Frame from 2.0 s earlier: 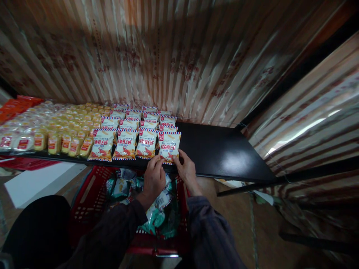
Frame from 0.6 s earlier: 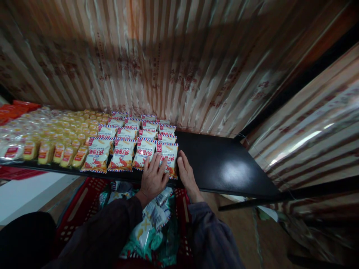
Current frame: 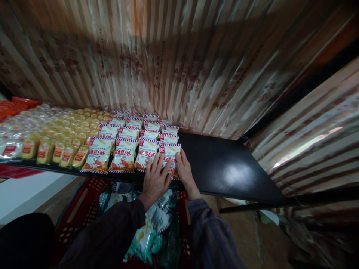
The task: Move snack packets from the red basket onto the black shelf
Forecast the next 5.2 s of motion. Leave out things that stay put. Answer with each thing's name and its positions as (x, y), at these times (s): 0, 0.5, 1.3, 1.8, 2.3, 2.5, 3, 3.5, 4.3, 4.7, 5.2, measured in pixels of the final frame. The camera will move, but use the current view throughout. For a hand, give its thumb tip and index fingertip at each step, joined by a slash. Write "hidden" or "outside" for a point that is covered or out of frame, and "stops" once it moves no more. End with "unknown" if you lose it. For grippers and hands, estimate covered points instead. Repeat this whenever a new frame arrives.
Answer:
white and orange shrimp snack packet: hidden hidden hidden (119, 234) (136, 232) (137, 232) (138, 230) (139, 230) (137, 230) stops
left hand: (169, 175)/(171, 161) (168, 175)/(170, 161) (124, 208)/(123, 197) (123, 216)/(125, 202) (136, 212)/(133, 199) (136, 221)/(134, 227) (139, 224)/(138, 219) (136, 220)/(137, 220) (134, 222)/(133, 228) stops
right hand: (177, 152)/(178, 147) (182, 172)/(185, 162) (139, 218)/(140, 206) (126, 227)/(135, 207) (146, 216)/(141, 210) (149, 214)/(143, 209) unknown

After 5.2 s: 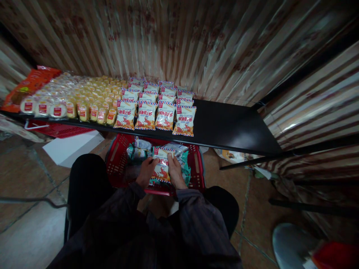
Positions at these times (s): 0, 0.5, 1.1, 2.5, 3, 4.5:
white and orange shrimp snack packet: (163, 164) (161, 164) (157, 163) (152, 162) (151, 161) (158, 160)
left hand: (161, 158)/(159, 162) (157, 158)/(157, 160) (149, 157)/(149, 155) (153, 158)/(154, 154) (152, 157)/(151, 153) unknown
right hand: (170, 154)/(164, 154) (166, 155)/(162, 153) (162, 158)/(159, 156) (162, 161)/(161, 158) (161, 162)/(160, 158) (162, 167)/(159, 159)

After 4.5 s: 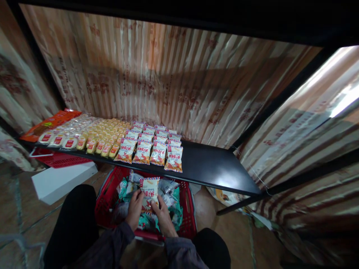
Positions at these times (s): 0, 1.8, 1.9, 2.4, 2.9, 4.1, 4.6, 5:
white and orange shrimp snack packet: (149, 194) (155, 197) (157, 196) (176, 189) (181, 187) (198, 172) (195, 164) (194, 160)
right hand: (153, 200)/(151, 193) (160, 193)/(157, 198) (162, 192)/(159, 197) (180, 188)/(176, 192) (186, 189)/(184, 188) (201, 178)/(202, 176) (199, 166)/(204, 165) (198, 164)/(200, 161)

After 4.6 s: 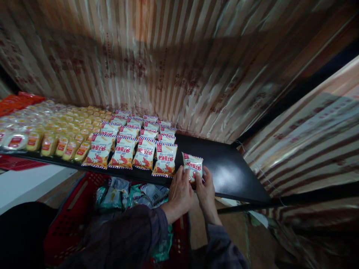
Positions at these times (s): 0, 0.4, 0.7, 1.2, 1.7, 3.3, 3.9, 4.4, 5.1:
white and orange shrimp snack packet: (192, 167) (191, 162) (190, 155) (188, 146) (184, 140) (179, 135) stops
left hand: (188, 188)/(188, 170) (190, 185)/(188, 169) (191, 177)/(188, 164) (192, 166)/(186, 155) (189, 157)/(189, 152) (184, 159)/(186, 143) (116, 137)/(114, 126) (115, 145)/(115, 134) (112, 143)/(114, 133)
right hand: (197, 172)/(202, 167) (195, 167)/(198, 161) (195, 160)/(197, 155) (192, 149)/(194, 145) (189, 142)/(189, 140) (192, 140)/(191, 137) (135, 124)/(138, 118) (116, 122)/(119, 117) (117, 117)/(119, 114)

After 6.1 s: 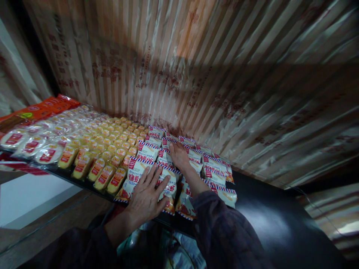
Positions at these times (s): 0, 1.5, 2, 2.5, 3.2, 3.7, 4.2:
left hand: (168, 198)/(171, 177) (175, 205)/(179, 184) (183, 229)/(193, 213) (184, 229)/(195, 212) (184, 228)/(194, 212) (183, 227)/(193, 210) (183, 224)/(193, 207)
right hand: (172, 144)/(169, 145) (205, 153)/(201, 149) (206, 200)/(209, 184) (214, 205)/(218, 191) (190, 173)/(191, 165) (191, 167)/(191, 160) (195, 154)/(191, 156)

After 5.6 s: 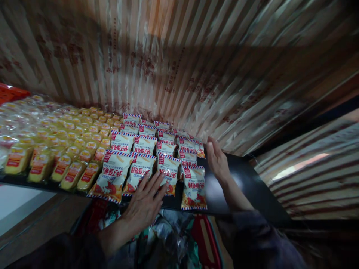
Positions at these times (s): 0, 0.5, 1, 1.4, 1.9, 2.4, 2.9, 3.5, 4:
white and orange shrimp snack packet: (194, 187) (189, 183) stops
right hand: (209, 143)/(207, 137) (194, 175)/(201, 168) (193, 169)/(196, 163) unknown

